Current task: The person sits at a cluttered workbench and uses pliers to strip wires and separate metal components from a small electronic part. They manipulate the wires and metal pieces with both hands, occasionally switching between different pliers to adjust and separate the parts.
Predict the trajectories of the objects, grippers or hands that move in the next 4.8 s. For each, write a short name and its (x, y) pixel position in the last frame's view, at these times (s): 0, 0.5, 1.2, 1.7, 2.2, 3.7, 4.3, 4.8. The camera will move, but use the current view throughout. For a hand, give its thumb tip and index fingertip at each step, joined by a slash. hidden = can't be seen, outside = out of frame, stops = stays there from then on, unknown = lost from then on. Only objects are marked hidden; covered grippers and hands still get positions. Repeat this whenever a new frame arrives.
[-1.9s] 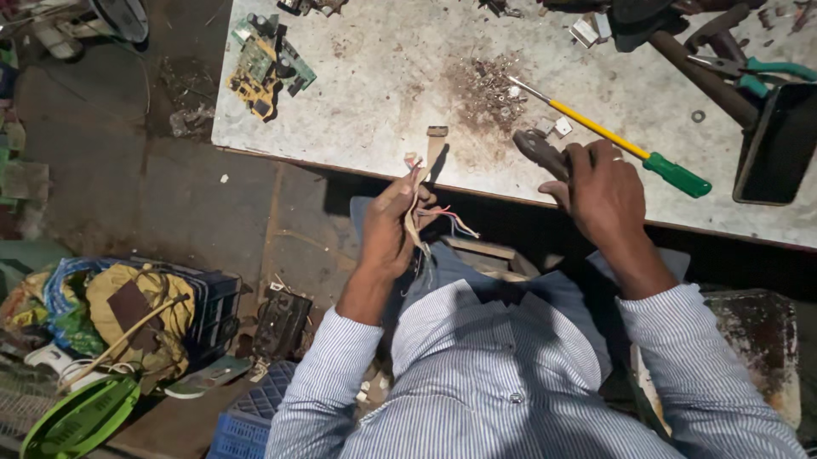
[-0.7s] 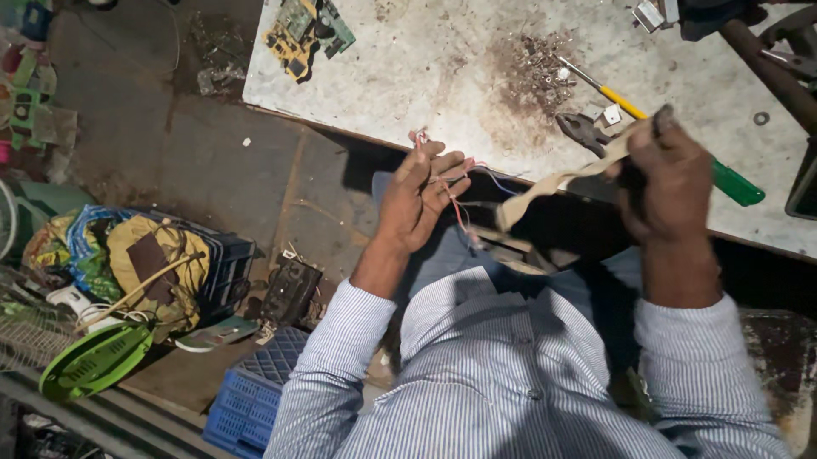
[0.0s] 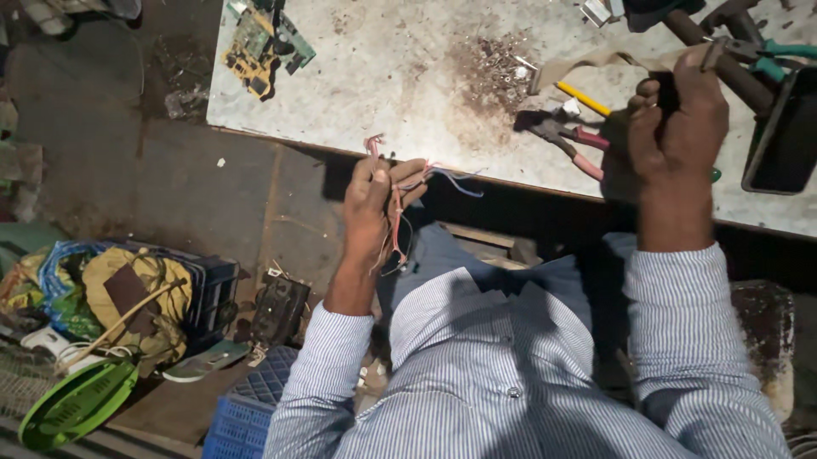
bundle of thin colored wires: (397, 194) (393, 224) (378, 218) (351, 199) (386, 204) (391, 208) (397, 214) (395, 214)
beige flat ribbon cable: (619, 59) (572, 54) outside outside outside hidden hidden hidden
left hand: (380, 167)/(395, 157) (376, 172)/(394, 181) (359, 186)/(377, 201) (343, 188)/(363, 186) (378, 189)/(404, 189) (367, 183)/(388, 153) (383, 199)/(380, 173) (373, 217)/(401, 195)
right hand: (695, 59)/(684, 66) (635, 63)/(628, 65) (414, 12)/outside (370, 85)/(367, 86) (407, 174)/(387, 135) (439, 164)/(434, 148) (430, 204)/(425, 200) (435, 204)/(422, 191)

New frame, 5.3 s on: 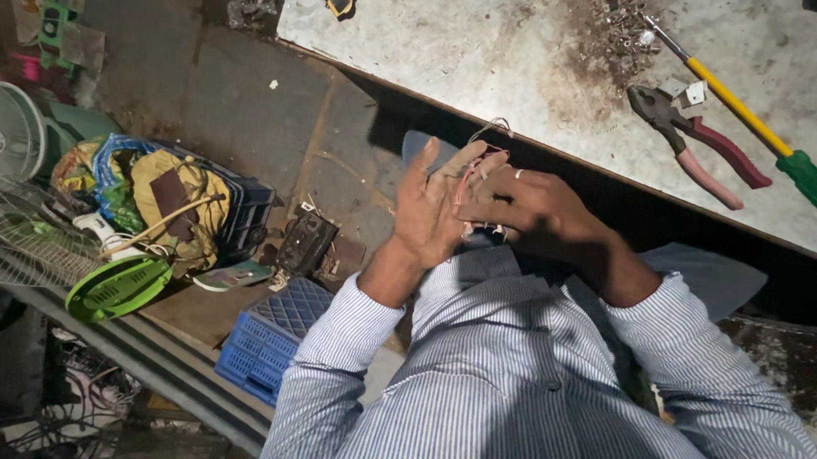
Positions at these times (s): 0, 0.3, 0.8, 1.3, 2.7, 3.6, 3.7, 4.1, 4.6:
bundle of thin colored wires: (470, 176) (491, 165) (521, 167) (535, 179) (526, 204) (520, 202) (520, 199) (519, 191) (506, 171)
left hand: (427, 146)/(484, 150) (447, 145)/(488, 142) (526, 180)/(522, 146) (516, 185)/(516, 167) (510, 191)/(515, 198) (506, 182)/(516, 196) (507, 181)/(517, 193) (507, 177)/(520, 194) (502, 166)/(521, 178)
right hand: (494, 232)/(468, 211) (501, 188)/(500, 184) (556, 158)/(542, 154) (553, 167)/(552, 148) (575, 163)/(575, 154) (577, 165)/(577, 152) (577, 161)/(579, 148) (584, 152)/(593, 136) (601, 138)/(603, 113)

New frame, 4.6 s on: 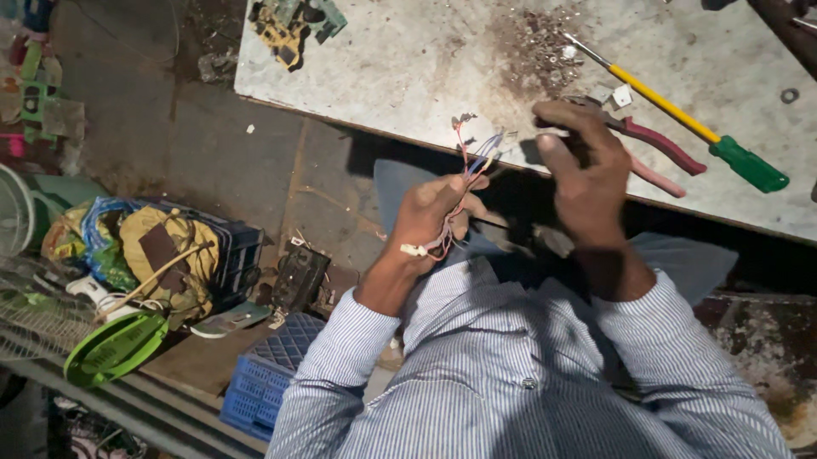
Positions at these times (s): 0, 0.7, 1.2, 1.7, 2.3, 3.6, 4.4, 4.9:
bundle of thin colored wires: (465, 181) (456, 229) (611, 277) outside hidden hidden hidden hidden
small white connector with metal pins: (601, 93) hidden hidden hidden hidden (645, 99) (570, 176) (566, 176)
left hand: (459, 177)/(482, 185) (468, 198)/(464, 225) (443, 154)/(463, 161) (465, 171)/(464, 201) (466, 209)/(464, 236) (492, 223)/(495, 220) (573, 189)/(572, 159) (569, 190)/(564, 157)
right hand: (544, 141)/(542, 118) (515, 210)/(490, 184) (645, 274)/(631, 256) unknown

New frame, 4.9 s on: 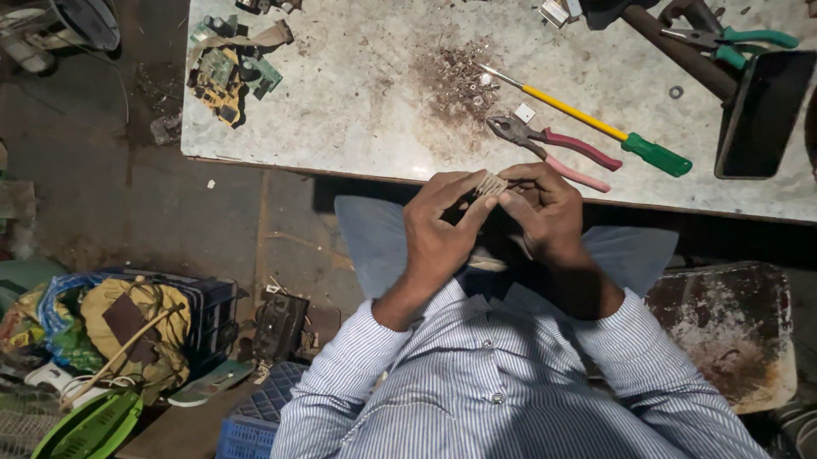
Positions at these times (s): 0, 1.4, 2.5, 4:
red-handled pliers: (534, 139) (534, 139) (534, 139) (500, 221)
small white connector with metal pins: (492, 186) (456, 182) (501, 196) (464, 169)
left hand: (490, 199)/(480, 172) (446, 187)/(468, 168) (494, 205)/(493, 182) (467, 190)/(451, 161)
right hand: (506, 195)/(507, 178) (554, 172)/(575, 149) (515, 207)/(513, 196) (531, 245)/(495, 242)

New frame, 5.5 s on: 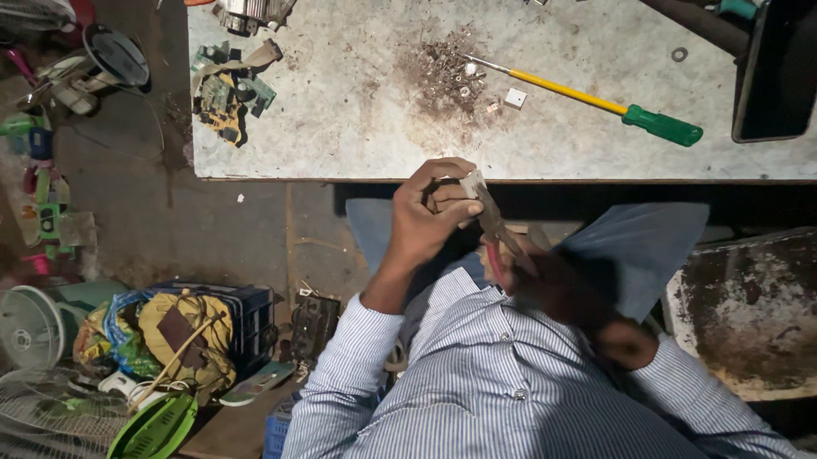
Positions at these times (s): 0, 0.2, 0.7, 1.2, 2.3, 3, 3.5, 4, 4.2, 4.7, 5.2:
red-handled pliers: (494, 227) (494, 214) (455, 214) (405, 216) (414, 218) (414, 212) (420, 208) (417, 207) (427, 212) (438, 206) (434, 215)
small white connector with metal pins: (472, 184) (475, 170) (425, 171) (391, 175) (404, 176) (407, 171) (415, 166) (415, 165) (424, 172) (441, 165) (445, 172)
black smartphone: (779, 70) (779, 70) (779, 70) (779, 70) (814, 24) (804, 53) outside outside outside hidden hidden
teal-handled needle-nose pliers: (737, 8) (737, 8) (737, 8) (737, 8) (737, 8) (737, 8) (737, 8) (737, 8) (737, 8) outside (637, 44)
left hand: (476, 205)/(463, 170) (487, 224)/(467, 175) (477, 234)/(463, 200) (435, 239)/(429, 229) (443, 247)/(435, 235) (444, 245)/(437, 231) (448, 242)/(439, 228) (445, 242)/(436, 227) (450, 247)/(441, 233) (463, 239)/(448, 218) (456, 245)/(439, 225)
right hand: (503, 279)/(489, 253) (492, 252)/(484, 229) (450, 241)/(489, 185) (650, 79)/(670, 42) (750, 68)/outside (753, 98)/outside outside outside outside outside unknown

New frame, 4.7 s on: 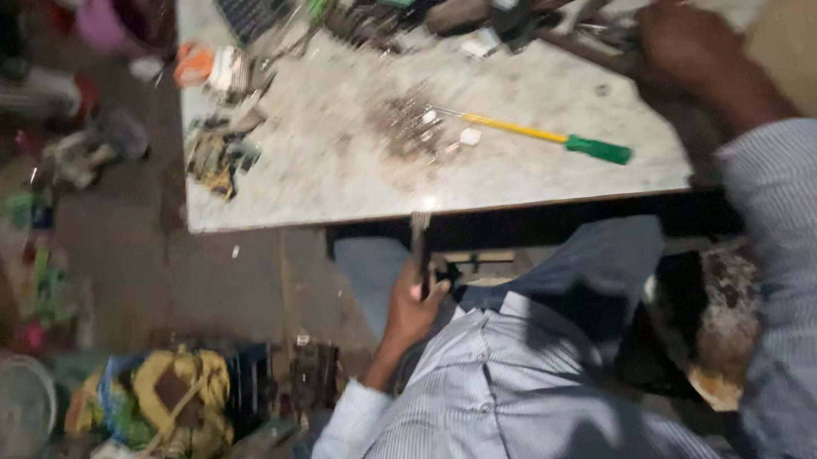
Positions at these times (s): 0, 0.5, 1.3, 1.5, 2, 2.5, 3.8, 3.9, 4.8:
red-handled pliers: (420, 255) (416, 262) (413, 266) (414, 268) (416, 268) (417, 269) (430, 247) (426, 246) (419, 282)
small white connector with metal pins: (420, 218) (424, 223) (426, 228) (428, 229) (431, 228) (433, 231) (431, 201) (428, 202) (447, 257)
teal-handled needle-nose pliers: (622, 36) (573, 110) (488, 240) (485, 241) (482, 237) (489, 242) (480, 181) (499, 192) (511, 283)
left hand: (445, 284)/(431, 265) (438, 289)/(422, 271) (434, 291)/(414, 267) (436, 293)/(415, 269) (437, 295)/(413, 268) (436, 296)/(413, 268) (463, 287)/(451, 282) (459, 289)/(445, 276) (436, 296)/(426, 265)

